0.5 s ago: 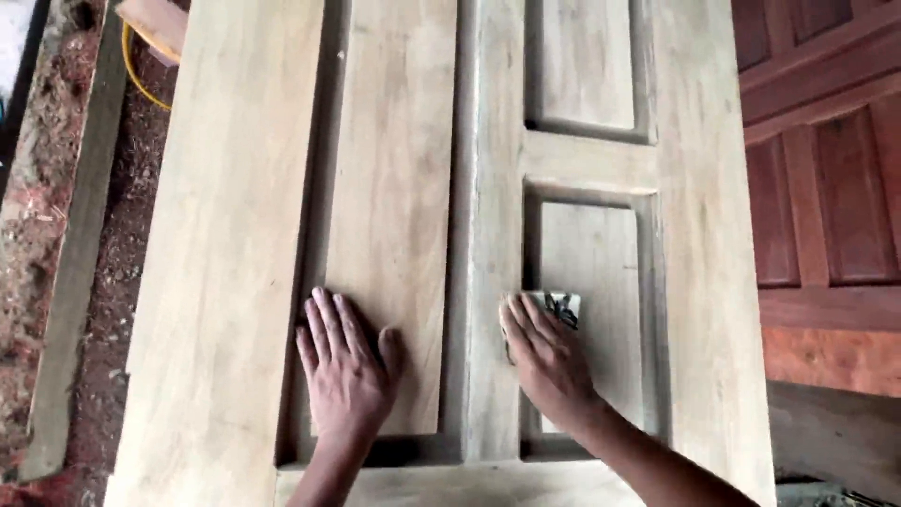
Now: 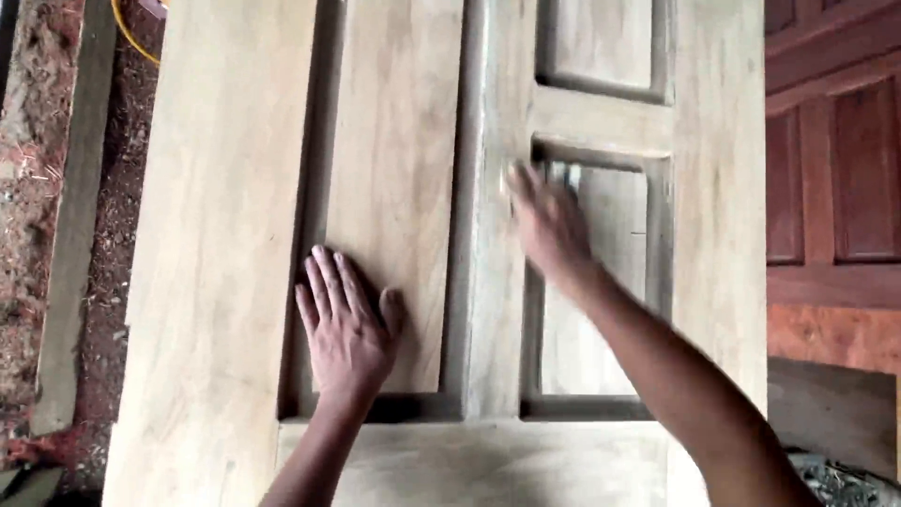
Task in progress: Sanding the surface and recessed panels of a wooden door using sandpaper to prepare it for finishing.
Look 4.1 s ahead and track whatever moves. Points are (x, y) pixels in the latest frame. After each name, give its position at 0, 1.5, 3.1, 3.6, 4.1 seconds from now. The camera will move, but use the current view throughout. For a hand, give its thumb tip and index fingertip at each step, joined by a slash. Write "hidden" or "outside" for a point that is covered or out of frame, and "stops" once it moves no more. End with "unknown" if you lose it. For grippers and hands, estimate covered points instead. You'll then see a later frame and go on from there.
folded sandpaper with pale printed backing: (546, 179) (536, 227) (750, 337) (840, 380) outside
left hand: (389, 294)/(338, 257) (388, 299)/(340, 263) (528, 413)/(496, 375) (529, 424)/(490, 397) outside/(865, 429)
right hand: (519, 214)/(507, 192) (514, 271)/(496, 246) (742, 327)/(746, 320) unknown

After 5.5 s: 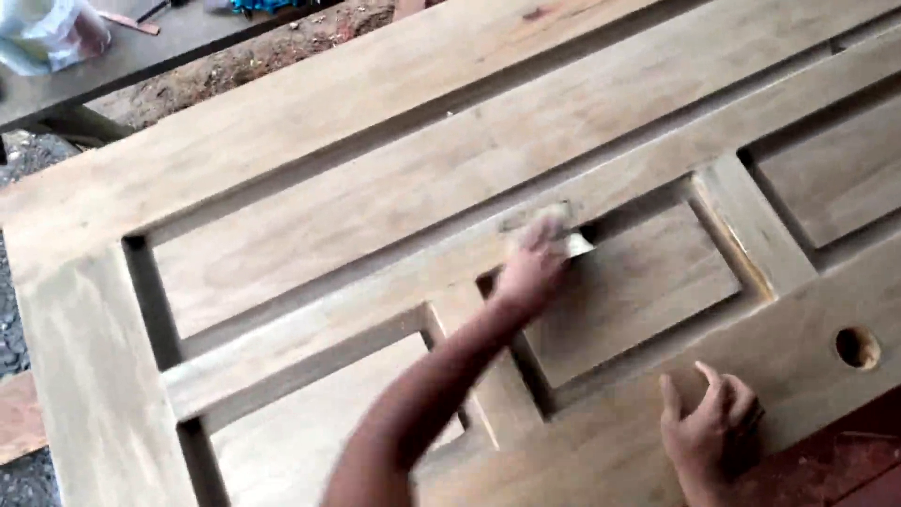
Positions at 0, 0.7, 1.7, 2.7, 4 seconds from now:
folded sandpaper with pale printed backing: (552, 231) (476, 261) (631, 183) (495, 226) (619, 185)
left hand: (557, 268)/(566, 233) (476, 286)/(481, 267) (634, 205)/(636, 181) (495, 255)/(494, 218) (597, 219)/(620, 190)
right hand: (665, 376)/(701, 365) (671, 374)/(712, 367) (671, 386)/(708, 362) (690, 417)/(679, 389) (664, 394)/(648, 373)

